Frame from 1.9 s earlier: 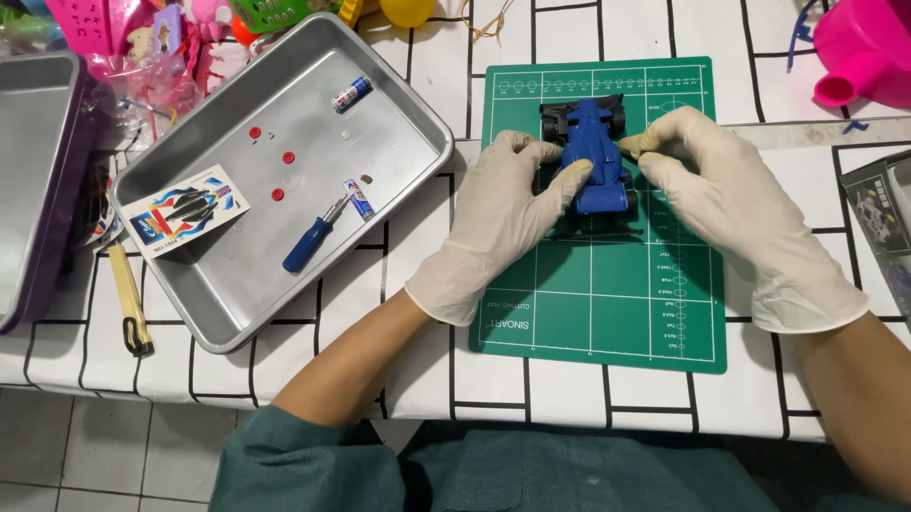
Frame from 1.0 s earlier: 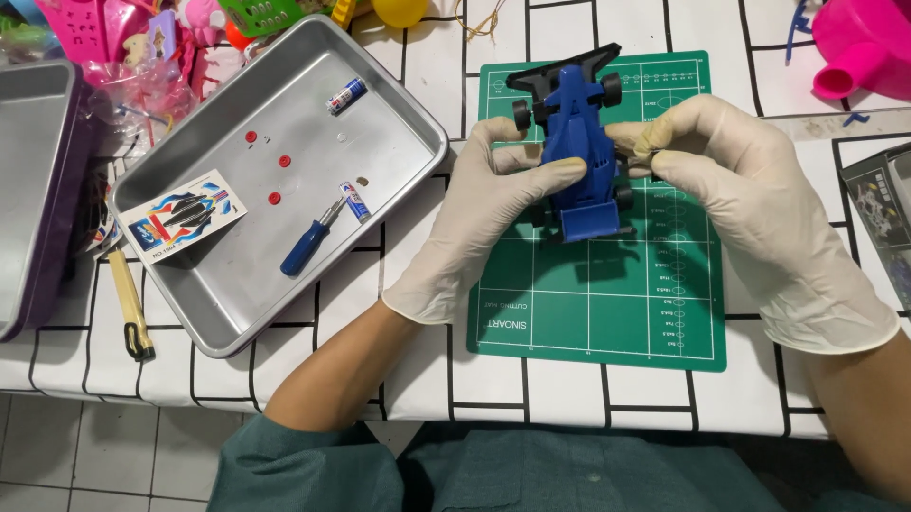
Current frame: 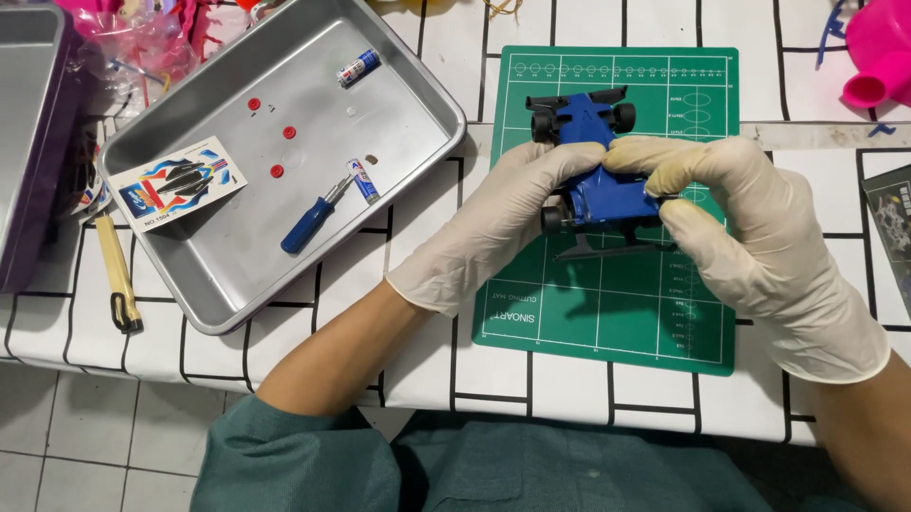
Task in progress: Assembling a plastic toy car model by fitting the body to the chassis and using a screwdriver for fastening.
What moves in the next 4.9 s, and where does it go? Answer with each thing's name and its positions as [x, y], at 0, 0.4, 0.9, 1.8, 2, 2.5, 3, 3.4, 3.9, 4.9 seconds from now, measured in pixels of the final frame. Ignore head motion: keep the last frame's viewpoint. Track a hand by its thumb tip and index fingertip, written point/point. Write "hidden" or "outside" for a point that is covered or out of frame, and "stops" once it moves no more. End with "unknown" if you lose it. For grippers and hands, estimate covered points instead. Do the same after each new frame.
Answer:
blue toy car: [595, 168] [589, 145] [576, 136] [565, 136] [562, 131] [558, 131] [555, 131] [554, 132] [565, 134] [629, 169]
left hand: [604, 151]/[595, 158] [587, 128]/[596, 121] [575, 127]/[586, 120] [569, 138]/[539, 104] [567, 139]/[543, 112] [567, 148]/[532, 110] [557, 144]/[522, 108] [556, 145]/[524, 111] [562, 138]/[542, 110] [634, 184]/[574, 85]
right hand: [665, 203]/[658, 185] [684, 169]/[701, 171] [641, 175]/[663, 188] [642, 156]/[649, 160] [638, 154]/[653, 160] [641, 160]/[657, 162] [636, 160]/[661, 146] [645, 157]/[663, 163] [710, 145]/[696, 154] [636, 181]/[653, 177]

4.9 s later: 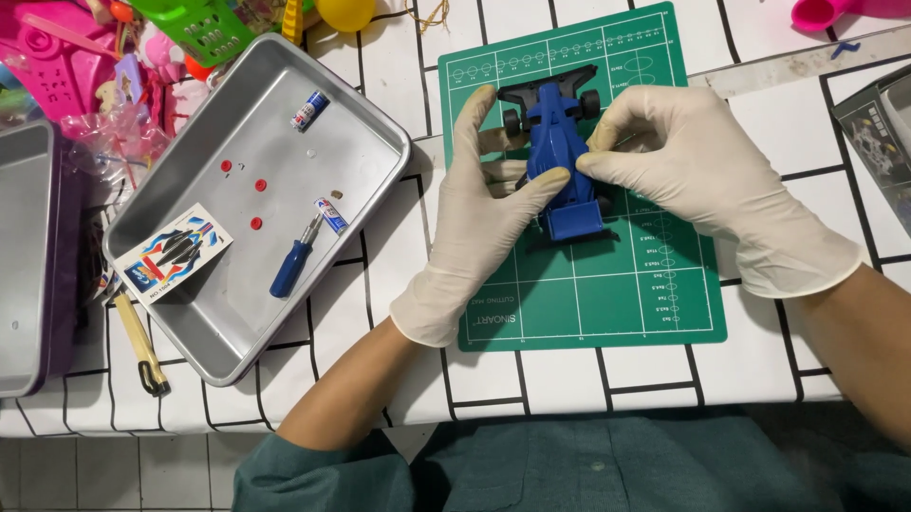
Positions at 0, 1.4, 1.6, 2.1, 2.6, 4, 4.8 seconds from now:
blue toy car: [562, 156] [540, 169] stops
red plastic roller: hidden [489, 177] [484, 179] [477, 182] [488, 196] [557, 91] [551, 97]
left hand: [566, 172]/[492, 86] [485, 183]/[490, 178] [491, 176]/[493, 160] [481, 182]/[486, 179] [525, 183]/[511, 159] [247, 160]/[230, 144] [241, 181]/[247, 165]
right hand: [579, 165]/[593, 158] [626, 109]/[613, 89] [623, 105]/[612, 88] [624, 95]/[610, 84] [536, 194]/[538, 160] [575, 92]/[569, 62] [598, 84]/[579, 54]

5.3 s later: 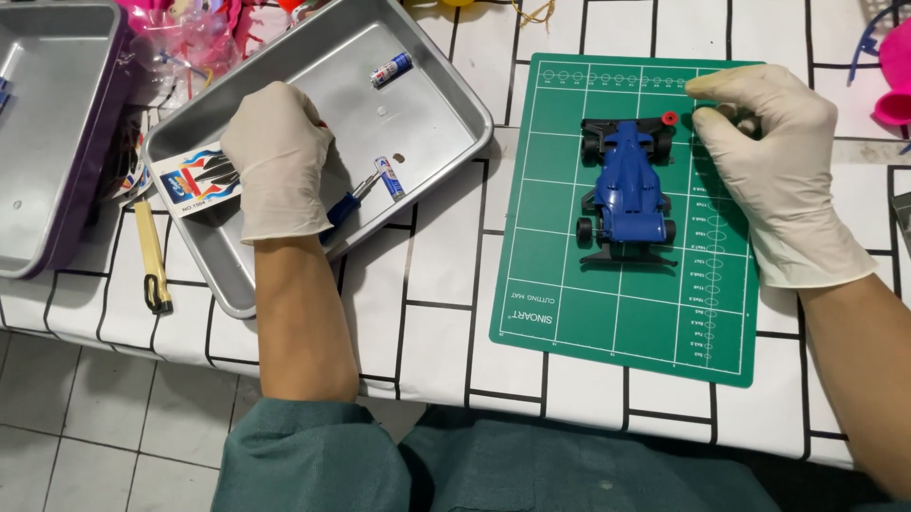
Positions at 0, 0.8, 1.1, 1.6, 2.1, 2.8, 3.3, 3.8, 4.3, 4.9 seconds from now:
red plastic roller: [323, 127] [419, 98] [601, 216] [617, 237] [698, 250] [676, 267] stops
red plastic roller: [311, 165] [311, 165] [311, 165] [311, 165] [311, 165] [311, 165] [311, 165] [311, 165] [305, 164] [399, 121]
left hand: [318, 140]/[323, 130] [418, 110]/[422, 99] [606, 232]/[618, 203] [617, 250]/[646, 178] [611, 218]/[637, 149] [612, 207]/[634, 163] [612, 210]/[634, 169] [505, 141]/[512, 116] [299, 169]/[299, 153] [400, 130]/[400, 113]
right hand: [704, 108]/[691, 83] [748, 90]/[739, 63] [642, 211]/[663, 185] [614, 231]/[621, 212] [698, 258]/[701, 221] [678, 284]/[678, 255] [674, 279]/[678, 255] [696, 273]/[708, 243] [708, 260]/[719, 225] [722, 242]/[738, 207]

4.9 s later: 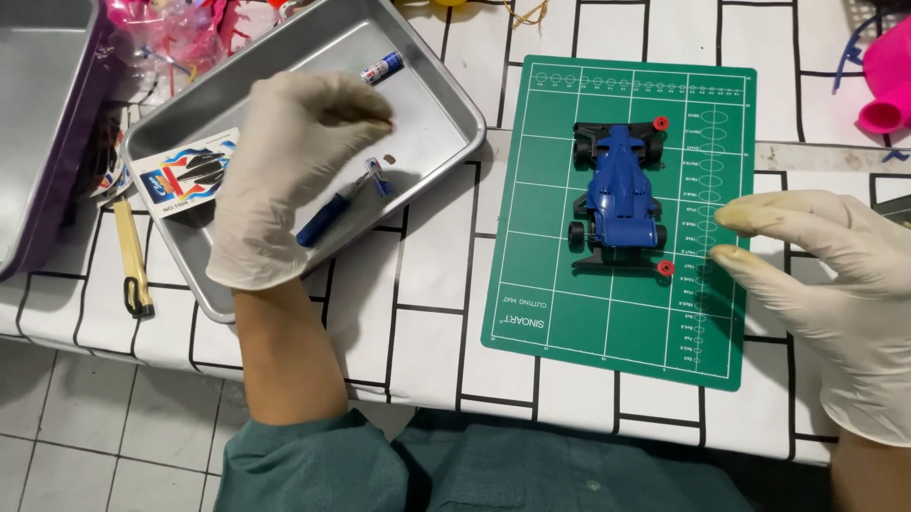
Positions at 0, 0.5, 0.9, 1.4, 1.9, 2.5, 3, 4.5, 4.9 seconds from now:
red plastic roller: [390, 124] [582, 276] [581, 277] [571, 267] stops
red plastic roller: [276, 100] [276, 100] [276, 100] [276, 100] [276, 100] [276, 100] [276, 100] [581, 102] [577, 100]
left hand: [390, 133]/[390, 116] [582, 276]/[602, 245] [578, 275]/[607, 241] [541, 234]/[558, 198] [540, 231]/[556, 199] [534, 217]/[547, 186] [248, 80]/[270, 79] [581, 102]/[579, 84] [561, 99]/[564, 68]
right hand: [711, 249]/[728, 215] [582, 276]/[587, 247] [574, 266]/[583, 252] [569, 259]/[574, 248] [571, 264]/[578, 252] [565, 278]/[587, 253] [632, 254]/[642, 234] [578, 115]/[586, 73] [570, 109]/[573, 75]

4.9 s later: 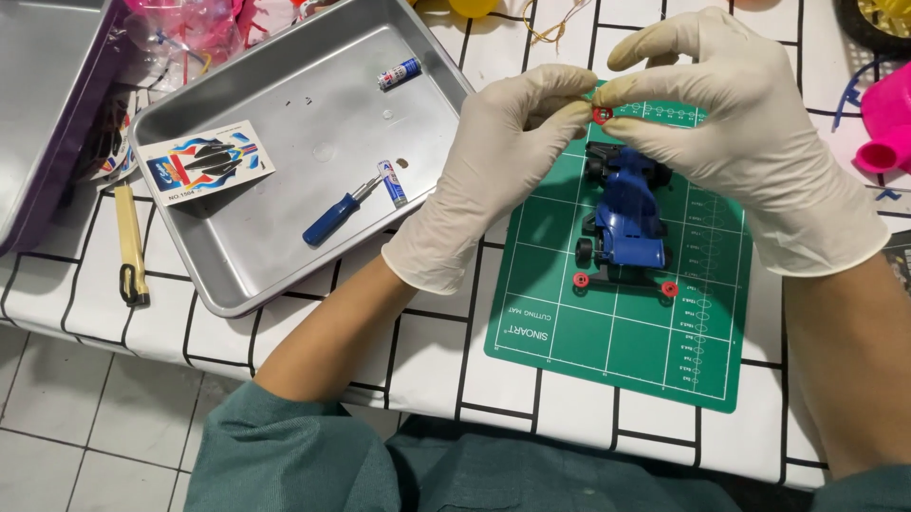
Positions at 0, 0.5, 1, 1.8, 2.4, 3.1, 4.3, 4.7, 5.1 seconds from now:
red plastic roller: [602, 114] [589, 138] stops
left hand: [587, 112]/[592, 82] [568, 103]/[563, 88] [568, 104]/[574, 96] [569, 103]/[587, 102] [568, 101]/[585, 100] [277, 95]/[307, 80] [304, 102]/[323, 93] [343, 187]/[353, 184] [358, 195]/[375, 194]
right hand: [595, 122]/[601, 89] [595, 146]/[586, 124] [592, 151]/[581, 125] [602, 140]/[589, 134] [615, 128]/[599, 123] [686, 74]/[674, 62] [663, 99]/[654, 85] [676, 92]/[670, 74] [719, 66]/[706, 53]

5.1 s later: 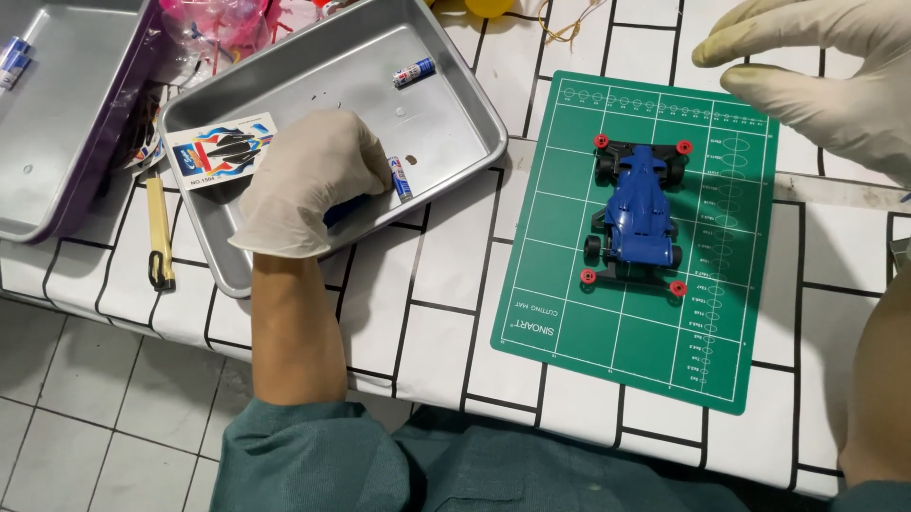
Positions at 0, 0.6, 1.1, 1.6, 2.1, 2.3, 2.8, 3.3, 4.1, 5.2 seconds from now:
blue-handled screwdriver: [346, 208] [356, 183] [575, 116] [803, 131] [910, 125] [877, 149] [856, 163] stops
left hand: [369, 190]/[386, 190] [368, 146]/[372, 143] [563, 44]/[560, 24] [757, 111]/[786, 81] [745, 112]/[765, 46] [759, 149]/[788, 77] [763, 161]/[793, 90] [759, 164]/[787, 93] [755, 147]/[786, 95] [757, 154]/[787, 96]
right hand: [724, 66]/[711, 53] [730, 65]/[717, 47] [627, 206]/[630, 52] [801, 162]/[820, 118] [908, 137]/outside [893, 152]/outside [870, 163]/[910, 156] [866, 164]/[907, 156] [849, 160]/[891, 135] [855, 160]/[894, 134]

